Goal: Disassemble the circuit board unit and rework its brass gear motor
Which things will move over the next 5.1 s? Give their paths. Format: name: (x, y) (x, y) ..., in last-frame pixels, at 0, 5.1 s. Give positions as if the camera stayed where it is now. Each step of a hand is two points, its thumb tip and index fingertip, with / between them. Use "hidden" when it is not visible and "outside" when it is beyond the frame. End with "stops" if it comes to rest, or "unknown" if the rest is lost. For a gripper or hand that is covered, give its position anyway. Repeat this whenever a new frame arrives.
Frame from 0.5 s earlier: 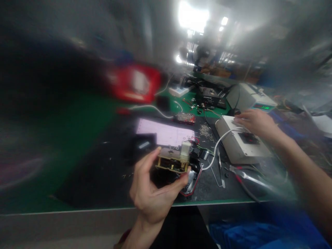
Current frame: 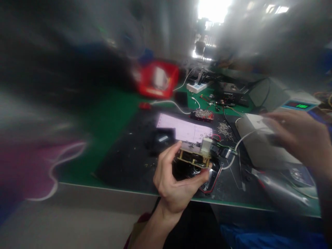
brass gear motor: (195, 156) (182, 149)
green circuit board: (223, 149) (216, 146)
left hand: (203, 166)/(179, 145) (183, 158)/(169, 141)

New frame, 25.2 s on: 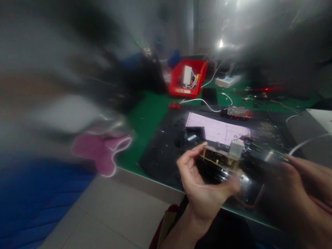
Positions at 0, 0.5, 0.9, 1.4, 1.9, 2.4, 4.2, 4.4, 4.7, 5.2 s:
brass gear motor: (223, 157) (218, 155) (218, 155) (216, 152) stops
left hand: (239, 175)/(199, 152) (232, 170)/(199, 152) (227, 166)/(197, 150) (219, 160)/(195, 149) (220, 162)/(195, 149) (221, 162)/(195, 149) (210, 156)/(195, 148) unknown

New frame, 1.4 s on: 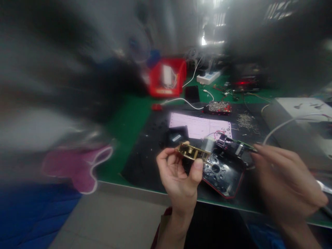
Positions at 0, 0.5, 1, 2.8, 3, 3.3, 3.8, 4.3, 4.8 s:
left hand: (198, 159)/(175, 151) (199, 161)/(176, 151) (199, 161)/(175, 151) (189, 157)/(175, 150) unknown

